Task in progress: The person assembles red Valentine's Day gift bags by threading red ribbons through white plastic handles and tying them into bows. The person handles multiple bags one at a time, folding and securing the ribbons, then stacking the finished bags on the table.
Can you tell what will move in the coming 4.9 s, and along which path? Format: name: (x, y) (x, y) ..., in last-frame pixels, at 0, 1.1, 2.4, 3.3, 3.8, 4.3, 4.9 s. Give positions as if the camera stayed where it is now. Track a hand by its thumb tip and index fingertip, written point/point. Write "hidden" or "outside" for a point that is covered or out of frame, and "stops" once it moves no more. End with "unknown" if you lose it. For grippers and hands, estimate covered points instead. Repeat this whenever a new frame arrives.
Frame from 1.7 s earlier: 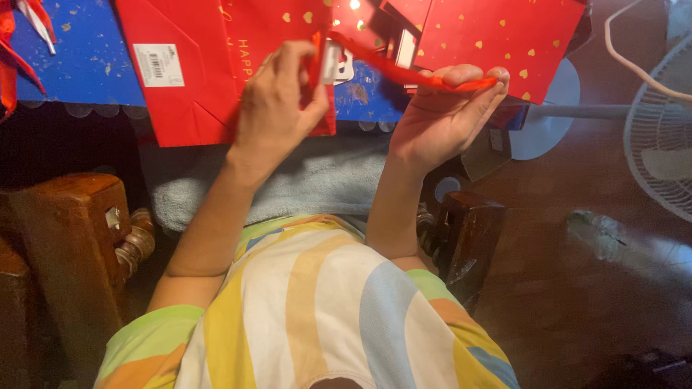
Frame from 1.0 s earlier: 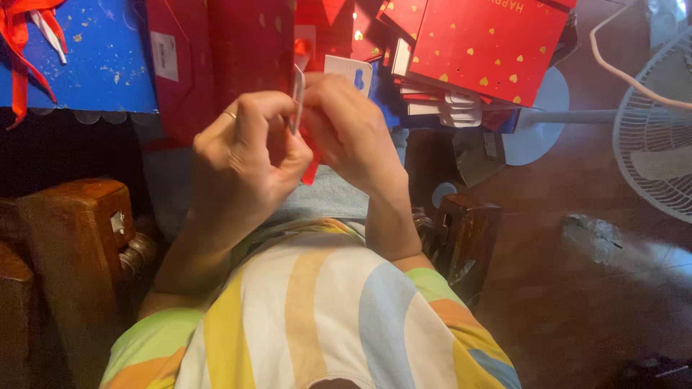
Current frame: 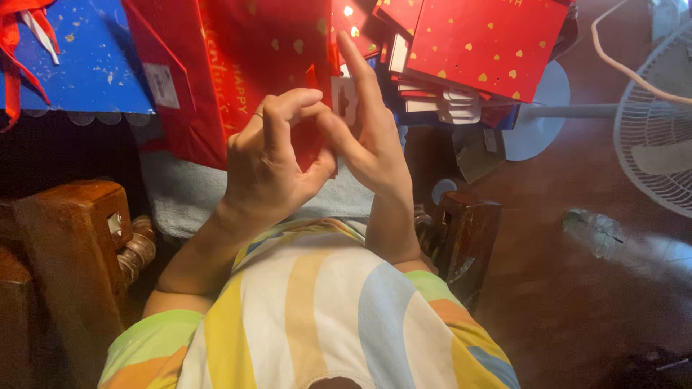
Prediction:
red Valentine's gift bag with gold hearts: (238, 70) (252, 73) (246, 64) (246, 67) (246, 67) (248, 68) (229, 56)
red satin ribbon: hidden hidden hidden (230, 91) (343, 121) (418, 188) (370, 163)
left hand: (325, 140)/(306, 99) (237, 68)/(243, 60) (177, 22)/(154, 1) (336, 137)/(340, 101) (334, 140)/(337, 115) (352, 111)/(327, 62) (314, 108)/(302, 61)
right hand: (327, 117)/(350, 47) (357, 119)/(324, 89) (326, 101)/(314, 61) (368, 79)/(369, 55) (446, 128)/(439, 126) (505, 200)/(481, 206) (360, 107)/(359, 100)

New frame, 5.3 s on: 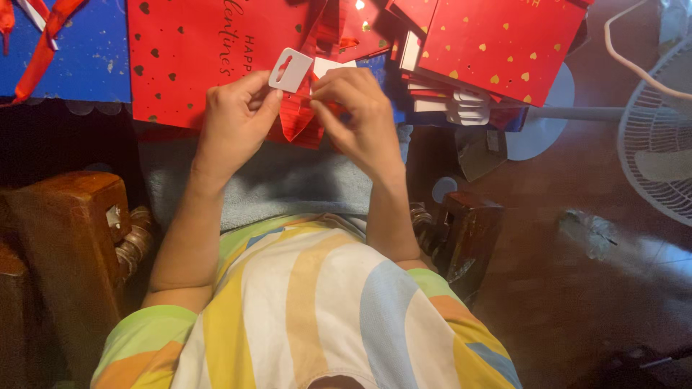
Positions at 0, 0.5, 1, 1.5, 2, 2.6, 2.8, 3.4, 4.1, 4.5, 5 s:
red satin ribbon: (335, 110) (310, 108) (308, 103) (298, 94) (293, 96) (288, 96) (290, 97) (290, 101) (277, 102) (291, 81) (289, 76)
left hand: (280, 88)/(288, 72) (294, 101)/(297, 86) (298, 103)/(297, 96) (297, 98)/(297, 79) (296, 95)/(296, 91) (279, 76)/(274, 78) (282, 77)/(277, 78) (274, 75)/(271, 77) (240, 63)/(247, 63) (313, 111)/(311, 83) (303, 104)/(297, 102)
right hand: (316, 105)/(318, 100) (307, 108)/(311, 98) (313, 110)/(313, 91) (312, 106)/(310, 88) (314, 108)/(313, 87) (328, 89)/(321, 77) (327, 92)/(344, 40) (313, 110)/(312, 98) (314, 107)/(315, 98) stops

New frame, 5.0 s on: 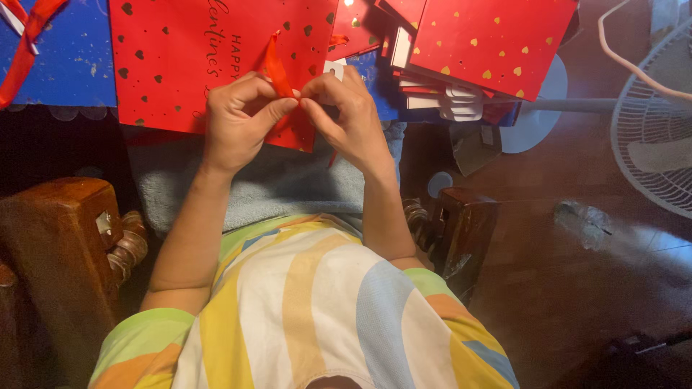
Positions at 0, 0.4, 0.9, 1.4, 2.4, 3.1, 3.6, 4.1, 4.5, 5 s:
red satin ribbon: (279, 76) (268, 88) (256, 91) (220, 79) (176, 114) (155, 106) (139, 101) (131, 92) (163, 97) (226, 179)
left hand: (294, 104)/(288, 103) (280, 105)/(280, 96) (247, 97)/(250, 88) (172, 68)/(180, 70) (75, 116)/(71, 104) (42, 108)/(55, 101) outside/(2, 98) outside (41, 123)/(51, 97) (167, 177)/(160, 123)
right hand: (307, 104)/(309, 96) (305, 103)/(308, 98) (305, 104)/(308, 99) (304, 103)/(308, 98) (303, 105)/(307, 99) (302, 105)/(307, 100) (303, 105)/(307, 99) (301, 104)/(305, 93) (310, 85)/(345, 25) (288, 97)/(318, 29)

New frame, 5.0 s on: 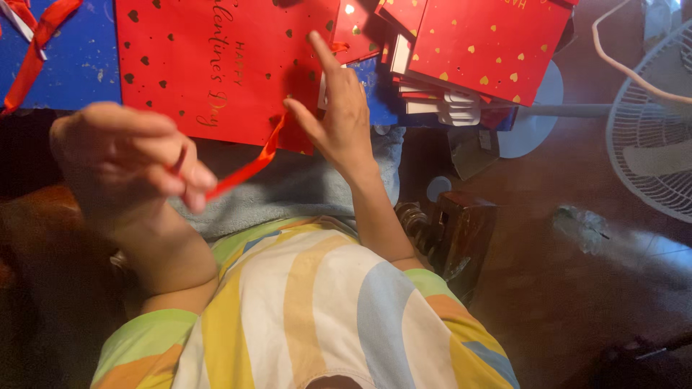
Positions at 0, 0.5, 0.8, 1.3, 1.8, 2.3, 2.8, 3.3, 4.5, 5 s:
red satin ribbon: (232, 180) (257, 165) (261, 160) (264, 160) (265, 162) (265, 160) (264, 160) (266, 160) (266, 156) (256, 153)
left hand: (175, 178)/(169, 126) (275, 47)/(275, 36) (283, 37)/(282, 28) (286, 38)/(280, 29) (289, 52)/(288, 43) (293, 58)/(293, 55) (290, 60)/(290, 57) (295, 68)/(295, 63) (312, 58)/(304, 55) (312, 63)/(307, 55)
right hand: (291, 102)/(321, 36) (317, 79)/(344, 31) (318, 64)/(336, 20) (310, 57)/(321, 58) (311, 55)/(321, 63) (309, 54)/(318, 64) (309, 52)/(318, 59) (311, 55)/(317, 59) (340, 56)/(321, 53) (321, 67)/(318, 61)

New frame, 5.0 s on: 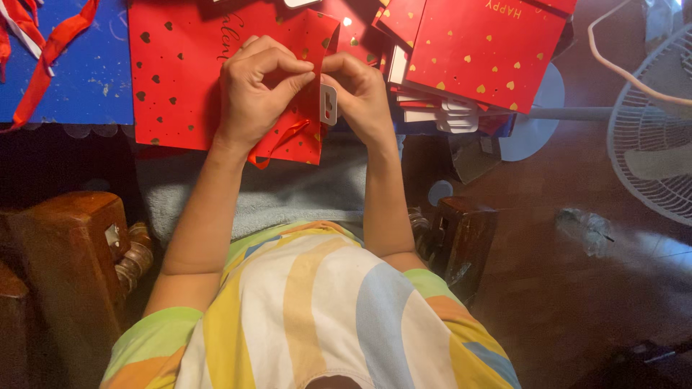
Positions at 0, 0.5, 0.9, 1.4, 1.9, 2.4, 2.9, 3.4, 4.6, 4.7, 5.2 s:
red Valentine's gift bag with gold hearts: (229, 78) (230, 77) (230, 78) (231, 77) (231, 78) (231, 77) (231, 77) (231, 78) (233, 77) (233, 78) (233, 91)
red satin ribbon: (256, 162) (248, 146) (249, 125) (250, 98) (264, 94) (267, 90) (267, 91) (269, 90) (313, 76) (315, 74) (296, 99)
left hand: (310, 75)/(305, 67) (292, 70)/(290, 49) (286, 73)/(284, 57) (269, 66)/(265, 54) (278, 70)/(273, 61) (276, 70)/(273, 61) (275, 70)/(271, 63) (277, 72)/(273, 64) (315, 115)/(299, 67) (304, 109)/(291, 90) (287, 122)/(270, 128)
right hand: (320, 77)/(316, 71) (332, 62)/(329, 61) (371, 55)/(364, 49) (405, 67)/(398, 61) (404, 65)/(398, 60) (351, 79)/(343, 51) (321, 85)/(314, 69) (347, 72)/(337, 73) (411, 73)/(402, 65) (409, 76)/(398, 67) (324, 154)/(308, 141)

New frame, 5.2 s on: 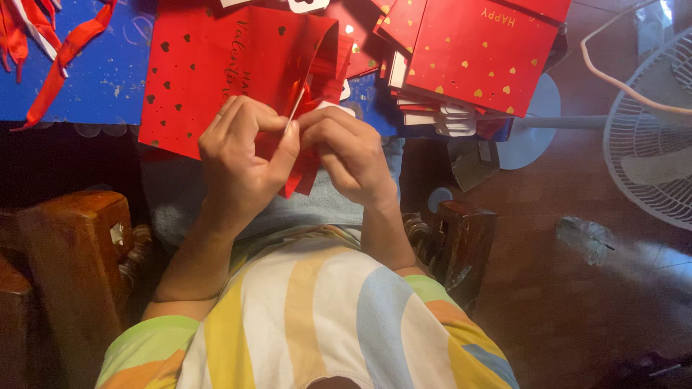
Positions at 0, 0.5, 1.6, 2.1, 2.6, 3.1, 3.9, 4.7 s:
red Valentine's gift bag with gold hearts: (240, 91) (246, 96) (246, 105) (251, 107) (258, 93) (211, 68) (192, 77) (177, 94)
red satin ribbon: hidden hidden hidden hidden hidden hidden (303, 146) (299, 187)
red satin ribbon: (301, 99) (304, 103) (314, 124) (324, 131) (332, 140) hidden hidden hidden
left hand: (291, 121)/(275, 126) (290, 127)/(274, 132) (313, 150)/(295, 154) (335, 166)/(316, 151) (300, 138)/(291, 135) (207, 159)/(158, 86) (166, 116)/(95, 76) (133, 155)/(42, 116)
right hand: (326, 153)/(311, 140) (331, 138)/(321, 129) (345, 115)/(369, 59) (333, 128)/(349, 71) (350, 130)/(349, 96) (312, 161)/(307, 154) (306, 120)/(308, 87) (312, 121)/(316, 76)

